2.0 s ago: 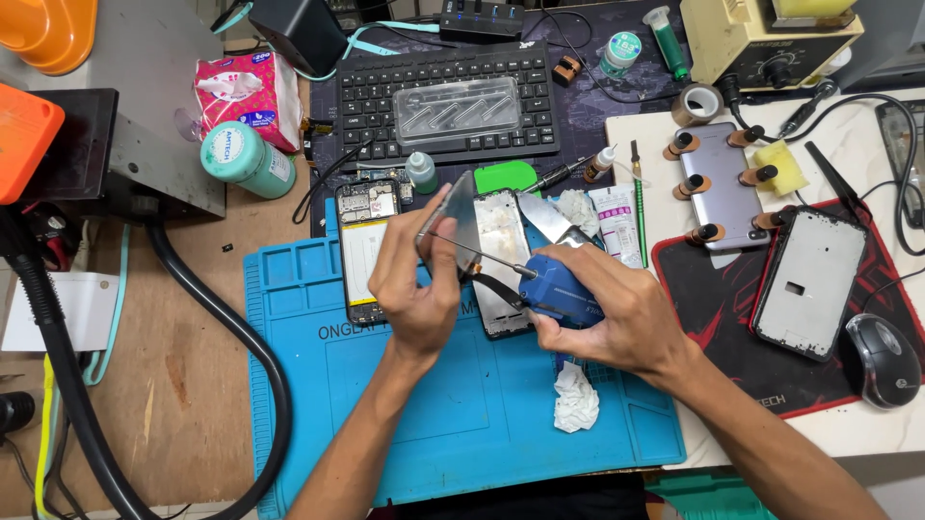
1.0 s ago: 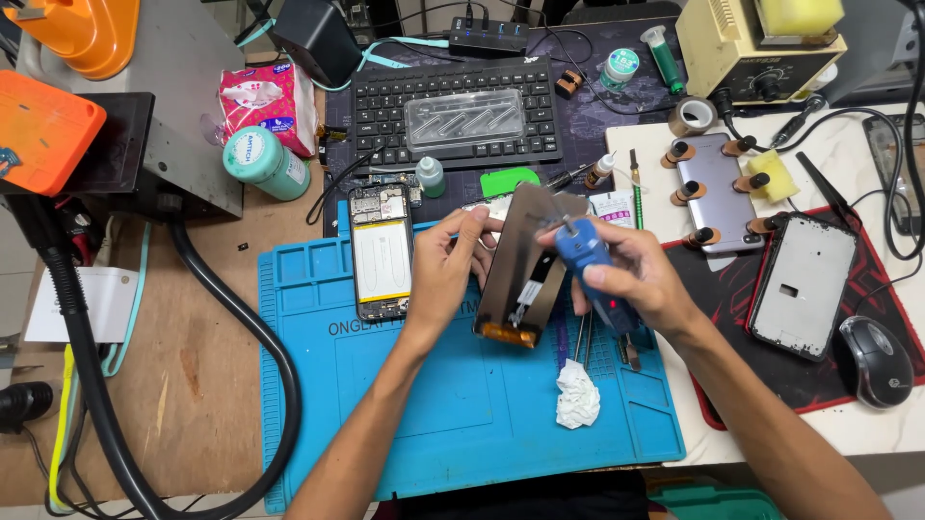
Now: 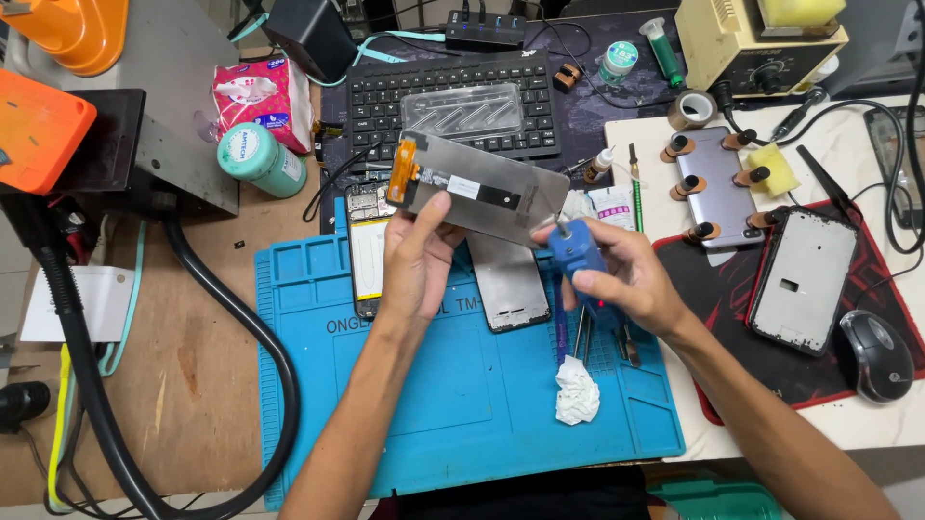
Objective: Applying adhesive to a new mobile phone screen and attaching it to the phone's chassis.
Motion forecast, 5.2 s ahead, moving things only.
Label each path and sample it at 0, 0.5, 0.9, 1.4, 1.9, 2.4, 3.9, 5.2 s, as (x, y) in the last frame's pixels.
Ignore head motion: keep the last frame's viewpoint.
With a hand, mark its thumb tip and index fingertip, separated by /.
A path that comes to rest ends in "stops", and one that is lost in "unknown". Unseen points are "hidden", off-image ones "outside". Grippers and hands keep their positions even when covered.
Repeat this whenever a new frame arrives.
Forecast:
phone screen panel with orange flex cable: (478, 188) (464, 213) (457, 226) (459, 238) (470, 245) (462, 241) (449, 224) (459, 222)
blue rotary glue remover tool: (585, 269) (586, 282) (615, 236) (619, 221) (615, 242) (608, 249) (605, 264) (662, 242)
left hand: (443, 197)/(440, 174) (441, 200)/(439, 169) (463, 210)/(463, 179) (472, 219)/(479, 188) (483, 224)/(487, 199) (474, 214)/(478, 194) (455, 203)/(453, 190) (462, 213)/(455, 175)
right hand: (573, 280)/(538, 233) (565, 313)/(543, 253) (594, 263)/(589, 199) (598, 240)/(600, 182) (585, 269)/(593, 211) (584, 278)/(591, 220) (583, 292)/(580, 237) (633, 257)/(660, 195)

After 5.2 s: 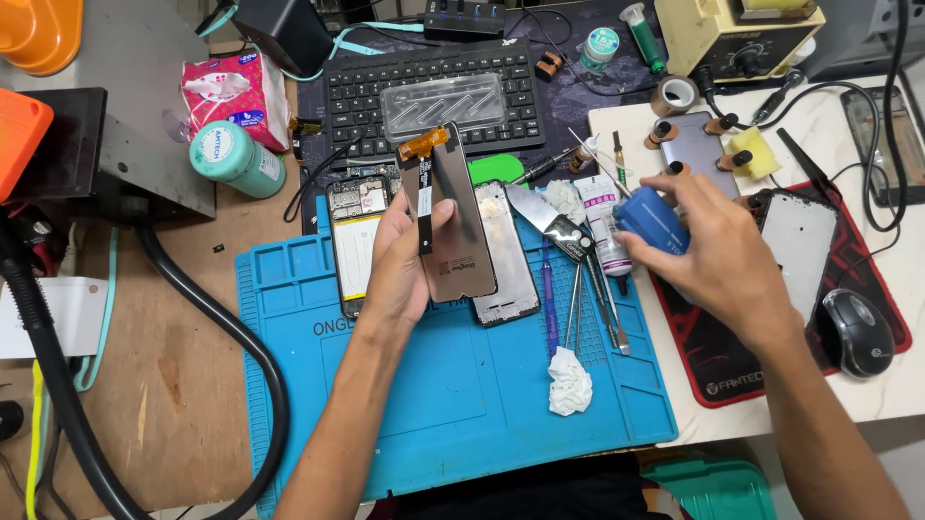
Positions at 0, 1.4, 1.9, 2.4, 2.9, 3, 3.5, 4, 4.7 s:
phone screen panel with orange flex cable: (447, 214) (443, 206) (438, 198) (441, 191) (487, 185) (496, 192) (498, 187) (512, 195) (510, 201)
blue rotary glue remover tool: (652, 227) (675, 268) (675, 268) (675, 268) (670, 260) (667, 258) (697, 271) (658, 309) (620, 277)
left hand: (449, 204)/(441, 166) (440, 200)/(426, 167) (448, 207)/(414, 160) (454, 209)/(447, 176) (486, 220)/(478, 158) (483, 231)/(487, 163) (444, 232)/(470, 168) (487, 223)/(498, 208) (491, 226)/(505, 199)

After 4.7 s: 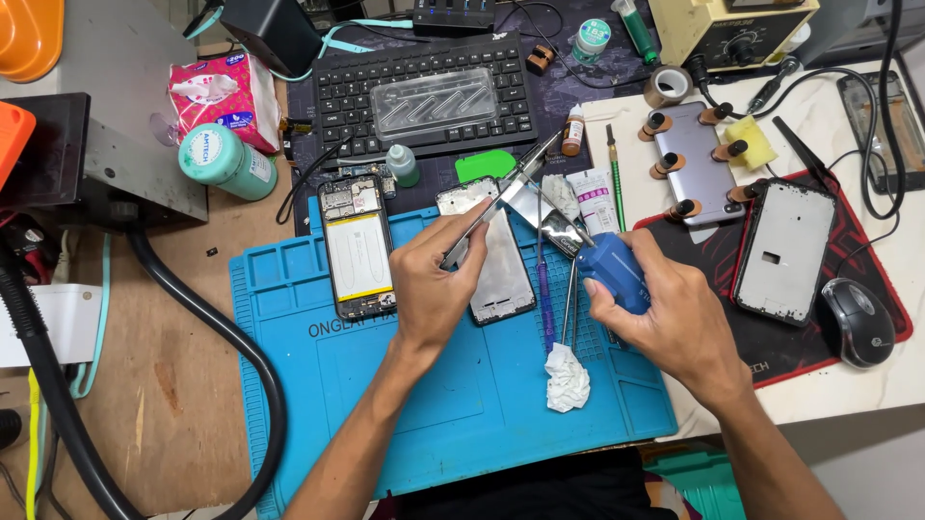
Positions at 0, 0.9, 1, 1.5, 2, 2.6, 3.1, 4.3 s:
phone screen panel with orange flex cable: (500, 199) (498, 196) (498, 197) (497, 196) (490, 196) (484, 193) (479, 189) (458, 213)
blue rotary glue remover tool: (614, 273) (600, 287) (597, 290) (593, 296) (574, 315) (554, 325) (582, 311) (613, 230)
left hand: (482, 225)/(495, 197) (481, 224)/(493, 197) (480, 224)/(493, 197) (477, 223)/(490, 198) (473, 223)/(486, 195) (471, 220)/(479, 195) (473, 218)/(468, 199) (471, 228)/(463, 188)
right hand: (586, 285)/(612, 249) (570, 306)/(597, 260) (568, 309)/(593, 262) (564, 318)/(589, 267) (547, 336)/(564, 285) (526, 354)/(544, 300) (555, 340)/(566, 283) (590, 254)/(598, 200)

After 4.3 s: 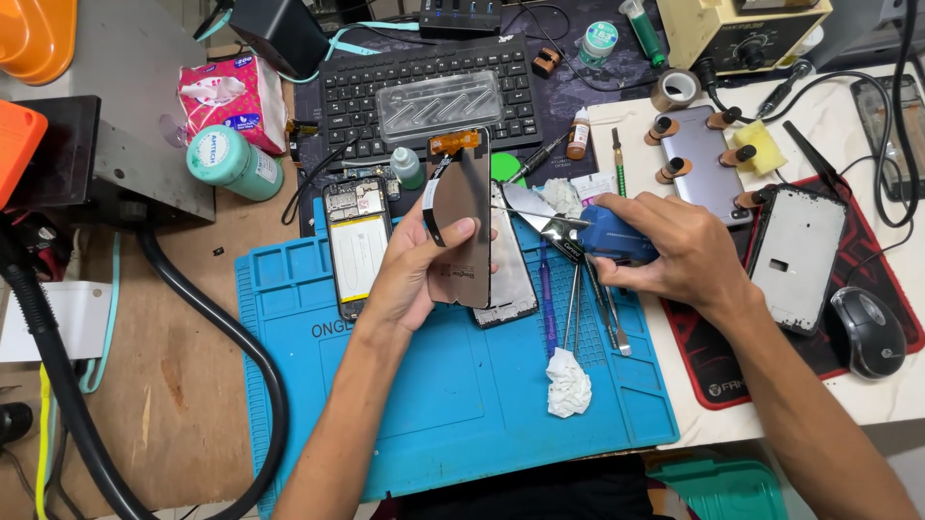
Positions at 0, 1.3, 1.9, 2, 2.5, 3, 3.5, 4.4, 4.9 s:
phone screen panel with orange flex cable: (460, 218) (454, 217) (448, 210) (450, 212) (445, 208) (451, 211) (423, 192) (562, 266) (602, 314)
blue rotary glue remover tool: (617, 235) (611, 252) (610, 256) (612, 253) (613, 255) (615, 250) (614, 247) (617, 264) (644, 288)
left hand: (472, 233)/(465, 193) (461, 217)/(453, 189) (457, 216)/(446, 186) (459, 217)/(448, 184) (458, 213)/(442, 178) (464, 217)/(448, 178) (443, 205)/(410, 163) (522, 280)/(539, 210) (514, 267)/(500, 271)
right hand: (593, 260)/(602, 206) (592, 278)/(594, 226) (587, 280)/(592, 227) (590, 278)/(595, 226) (590, 279)/(594, 228) (591, 277)/(598, 225) (592, 271)/(596, 218) (616, 255)/(563, 227) (616, 294)/(585, 264)

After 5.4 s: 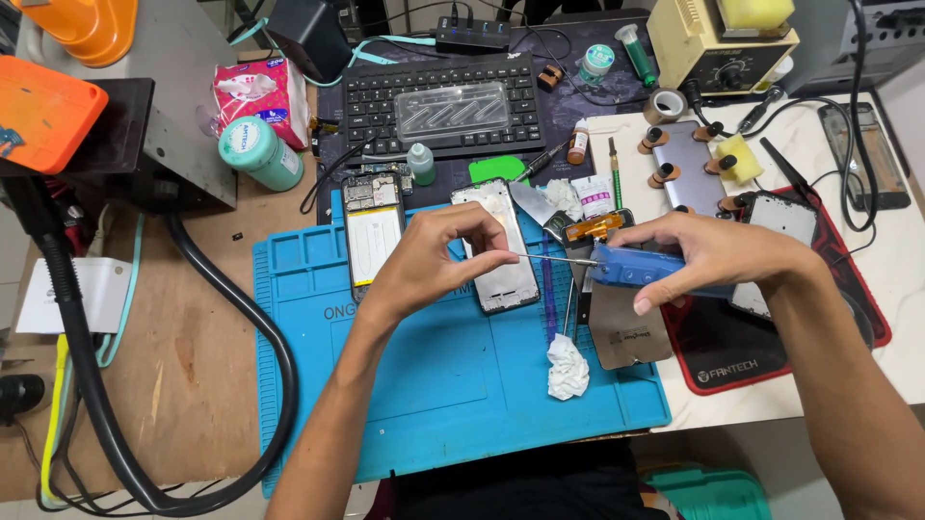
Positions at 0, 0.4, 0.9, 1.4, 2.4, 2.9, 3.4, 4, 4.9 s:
phone screen panel with orange flex cable: (624, 296) (644, 305) (665, 314) (672, 318) (645, 274) (632, 246) (558, 216) (434, 148) (400, 154)
blue rotary glue remover tool: (658, 272) (674, 277) (688, 283) (695, 290) (691, 254) (679, 231) (619, 205) (580, 239) (594, 227)
left hand: (517, 258)/(501, 261) (524, 282)/(504, 284) (538, 299)/(518, 301) (548, 313)/(523, 315) (514, 239)/(511, 243) (524, 213)/(531, 202) (563, 245)/(554, 196) (456, 182)/(438, 151) (415, 164)/(409, 127)
right hand: (639, 308)/(603, 256) (662, 315)/(614, 266) (684, 318)/(632, 267) (694, 326)/(639, 282) (668, 282)/(642, 259) (649, 251)/(638, 238) (593, 224)/(569, 183) (559, 231)/(547, 208) (565, 247)/(576, 199)

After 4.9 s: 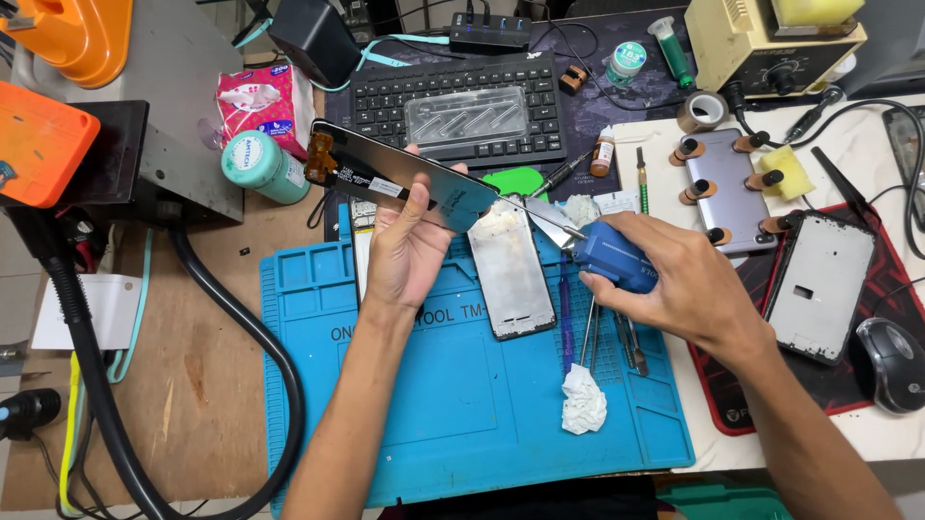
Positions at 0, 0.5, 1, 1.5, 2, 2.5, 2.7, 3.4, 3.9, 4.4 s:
phone screen panel with orange flex cable: (405, 176) (427, 172) (415, 167) (412, 174) (403, 171) (390, 166) (389, 166) (388, 167) (416, 174) (423, 178)
blue rotary glue remover tool: (616, 257) (613, 254) (604, 260) (604, 259) (598, 262) (597, 262) (594, 265) (598, 264) (608, 262) (611, 266)
left hand: (421, 187)/(415, 146) (448, 197)/(423, 150) (448, 203)/(433, 170) (456, 204)/(431, 171) (459, 204)/(422, 167) (458, 202)/(420, 170) (459, 199)/(426, 173) (461, 199)/(432, 172) (457, 210)/(432, 175) (460, 229)/(441, 180)
right hand: (583, 280)/(597, 224) (587, 280)/(601, 218) (579, 290)/(592, 222) (579, 290)/(591, 224) (572, 293)/(585, 225) (572, 291)/(586, 227) (568, 293)/(582, 233) (569, 289)/(580, 233) (580, 292)/(583, 230) (589, 296)/(588, 234)

